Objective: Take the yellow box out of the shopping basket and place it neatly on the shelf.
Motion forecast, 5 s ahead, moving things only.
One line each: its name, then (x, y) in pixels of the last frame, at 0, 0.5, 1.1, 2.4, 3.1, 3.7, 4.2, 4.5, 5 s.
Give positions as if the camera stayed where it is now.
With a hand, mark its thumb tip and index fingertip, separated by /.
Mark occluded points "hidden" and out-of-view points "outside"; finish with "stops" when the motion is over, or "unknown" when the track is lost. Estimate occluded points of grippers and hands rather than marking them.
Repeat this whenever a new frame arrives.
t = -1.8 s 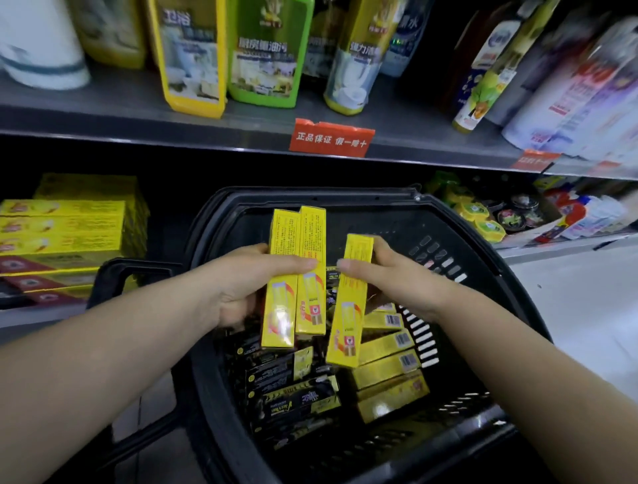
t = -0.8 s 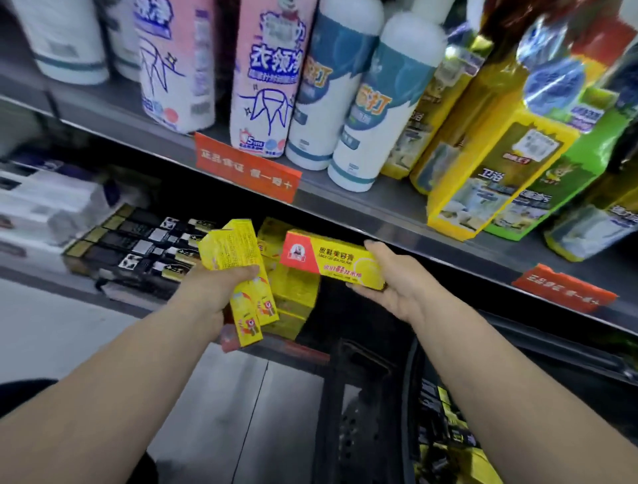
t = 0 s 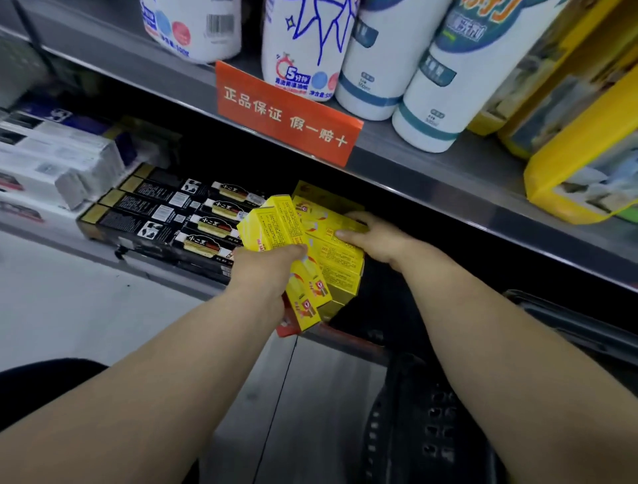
yellow shoe cream box: (304, 251) (335, 271) (356, 199) (332, 201) stops
yellow shoe cream box: (282, 271) (302, 279) (288, 261) (325, 277) (344, 178) (334, 190) stops
left hand: (309, 243)/(280, 245) (342, 262)/(332, 266) (282, 214)/(297, 240) (347, 237)/(325, 246) (335, 277)/(318, 247) (330, 289)/(316, 251) (331, 289)/(316, 249) (372, 272)/(364, 245) (579, 443)/(588, 427)
right hand: (333, 232)/(340, 216) (333, 255)/(300, 192) (379, 212)/(393, 193) (348, 263)/(306, 204) (363, 177)/(370, 166) (344, 205)/(349, 189) (342, 204)/(351, 193) (364, 221)/(363, 203) (568, 453)/(563, 444)

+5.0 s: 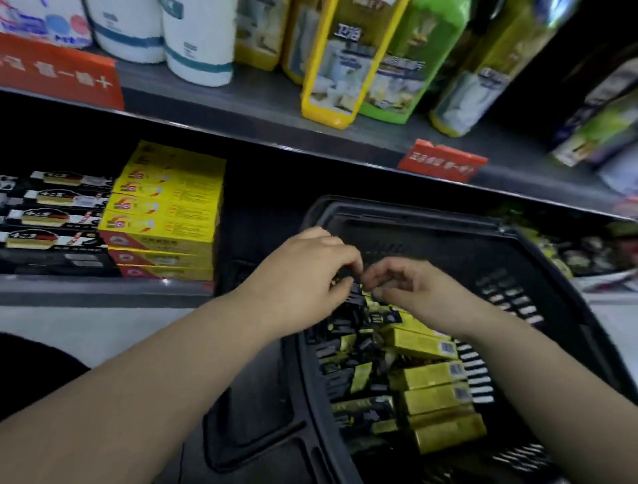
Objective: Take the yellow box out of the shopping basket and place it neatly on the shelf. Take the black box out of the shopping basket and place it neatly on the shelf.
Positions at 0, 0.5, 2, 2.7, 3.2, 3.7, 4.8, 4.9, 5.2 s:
yellow shoe cream box: (449, 431) (452, 437) (186, 203) (183, 157) (182, 141) stops
left hand: (357, 277)/(366, 267) (384, 342)/(393, 329) (167, 227)/(137, 182) (194, 249)/(186, 213) (193, 249)/(188, 213) (227, 213)/(228, 204) (384, 319)/(392, 327) (383, 316)/(396, 323) (394, 312)/(382, 292)
right hand: (369, 293)/(360, 287) (454, 445)/(426, 415) (212, 202)/(228, 194) unknown

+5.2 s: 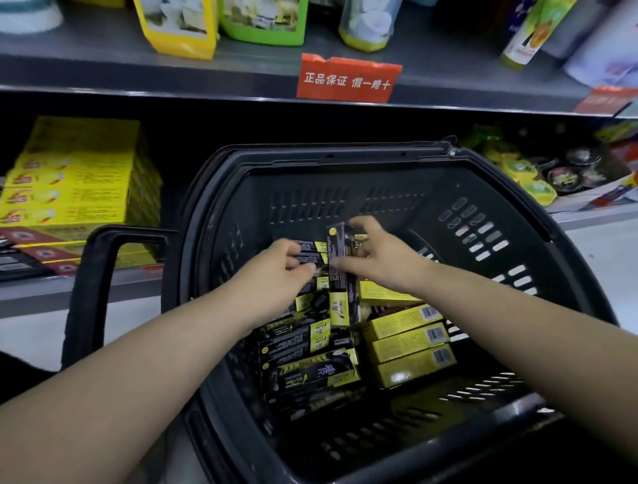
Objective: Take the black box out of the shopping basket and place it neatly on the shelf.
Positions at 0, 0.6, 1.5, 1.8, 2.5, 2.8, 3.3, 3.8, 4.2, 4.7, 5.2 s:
black box with yellow end: (339, 276) (292, 267) (286, 275) (282, 268) (278, 267) (274, 263) (273, 260) (265, 245) (79, 186) (90, 218) (101, 228)
black box with yellow end: hidden hidden (310, 272) (306, 268) (305, 259) (299, 252) (299, 250) (293, 233) (122, 164) (119, 194) (127, 205)
black box with yellow end: hidden hidden (295, 342) (289, 343) (350, 288) (323, 271) (320, 265) (315, 250) (133, 165) (119, 189) (119, 198)
black box with yellow end: hidden hidden hidden hidden hidden hidden hidden (318, 327) (273, 227) (199, 198) (225, 159)
left hand: (316, 259)/(311, 242) (318, 270)/(304, 268) (317, 274)/(294, 265) (306, 277)/(283, 262) (311, 273)/(294, 263) (306, 257)/(303, 258) (321, 274)/(291, 246) (317, 256)/(282, 219) (167, 191)/(123, 155) (141, 197)/(97, 188) (153, 206)/(124, 211)
right hand: (326, 258)/(345, 224) (340, 305)/(325, 274) (328, 250)/(319, 251) (322, 347)/(306, 312) (357, 276)/(354, 270) (320, 288)/(311, 277) (321, 304)/(306, 285) (329, 328)/(330, 313) (262, 198)/(254, 217) (188, 174)/(194, 140) (216, 118)/(229, 125)

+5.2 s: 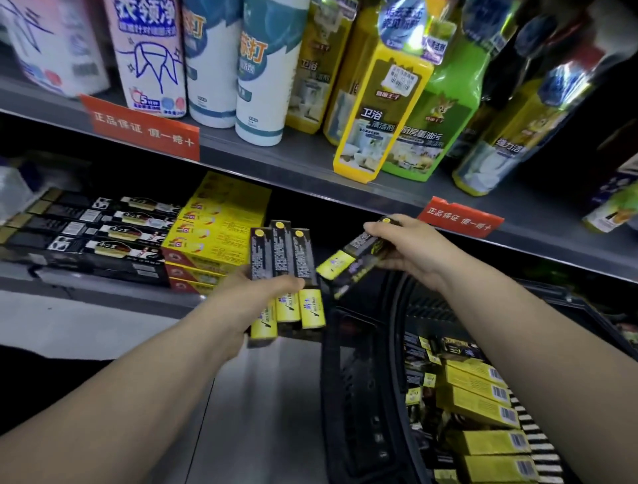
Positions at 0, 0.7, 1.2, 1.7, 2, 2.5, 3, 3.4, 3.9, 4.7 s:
black box with yellow end: (262, 283) (185, 271) (192, 271) (220, 276) (207, 269) (198, 269) (199, 270) (214, 272) (227, 280) (238, 281)
black box with yellow end: (285, 271) (207, 260) (212, 260) (241, 265) (226, 255) (218, 255) (220, 256) (239, 260) (285, 274) (279, 272)
black box with yellow end: (307, 278) (226, 264) (232, 264) (262, 270) (292, 266) (285, 274) (276, 283) (283, 284) stops
black box with yellow end: (357, 254) (288, 280) (275, 292) stops
left hand: (305, 280)/(277, 273) (224, 267)/(198, 251) (230, 267)/(206, 253) (258, 276)/(240, 255) (245, 263)/(220, 249) (235, 263)/(211, 250) (235, 265)/(214, 252) (252, 273)/(230, 253) (252, 254)/(243, 265) (240, 259)/(228, 268)
right hand: (360, 225)/(364, 229) (297, 289)/(305, 272) (290, 299)/(284, 287) (262, 263)/(247, 238) (293, 250)/(300, 244) (286, 264)/(303, 273) (290, 307)/(285, 279) (274, 269)/(264, 219) (294, 293)/(304, 267) (294, 278)/(285, 256)

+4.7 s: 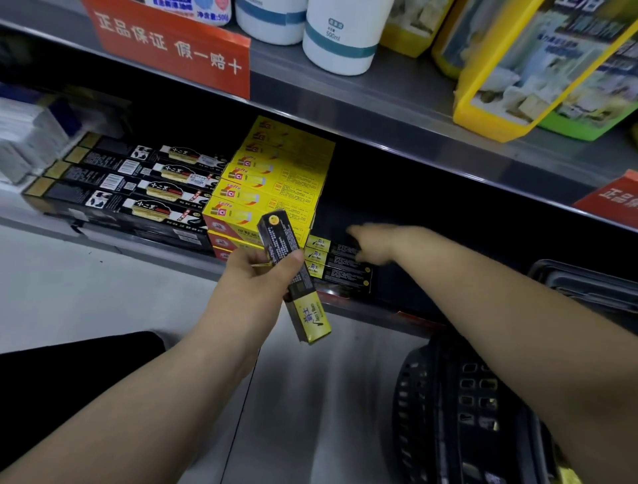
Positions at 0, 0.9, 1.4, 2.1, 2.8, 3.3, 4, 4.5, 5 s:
black box with yellow end: (295, 276) (357, 226) (342, 237) stops
black box with yellow end: hidden hidden hidden hidden hidden (582, 388) (591, 398) (590, 377) (590, 376)
black box with yellow end: hidden hidden hidden hidden hidden hidden outside (630, 397) (629, 393)
left hand: (298, 244)/(282, 252) (314, 271)/(321, 267) (338, 277)/(347, 274) outside outside outside/(582, 327) outside/(581, 336) outside/(610, 354) outside/(618, 360)
right hand: (355, 258)/(345, 228) (379, 237)/(366, 205) (350, 247)/(344, 226) (607, 416)/(588, 399) (541, 402)/(541, 383) (588, 383)/(568, 388) outside/(585, 419) (553, 385)/(536, 383) (536, 432)/(545, 413)

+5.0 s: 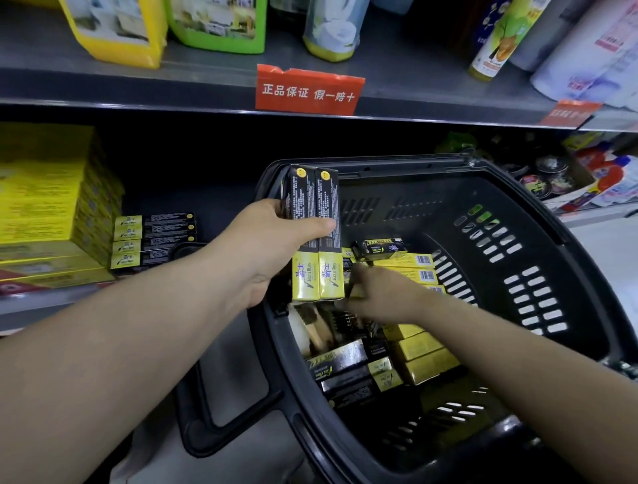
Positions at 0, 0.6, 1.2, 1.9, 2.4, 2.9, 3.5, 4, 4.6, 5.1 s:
black box with yellow end: (304, 234) (284, 239) (101, 222) outside (7, 230) (35, 220) (47, 228) (56, 221) (99, 214) (180, 173)
black box with yellow end: (330, 234) (314, 240) (144, 222) (12, 232) (47, 221) (125, 212) (157, 190) (155, 199) (127, 193) (86, 183)
black box with yellow end: hidden (342, 230) (216, 214) (150, 184) (153, 208) stops
left hand: (335, 225)/(322, 215) (333, 218)/(303, 199) (164, 195)/(157, 188) (1, 202)/outside (36, 192)/(25, 194) (36, 161)/(38, 186) (15, 177)/(22, 201) (28, 177)/(26, 195) (82, 190)/(70, 191) (65, 202)/(45, 182)
right hand: (336, 301)/(348, 285) (329, 227)/(323, 224) (191, 166)/(222, 168) (163, 167)/(170, 167) (169, 211)/(154, 190) (103, 176)/(112, 174) (162, 196)/(169, 177) (174, 210)/(159, 189) (113, 224)/(106, 195) (206, 179)/(200, 159)

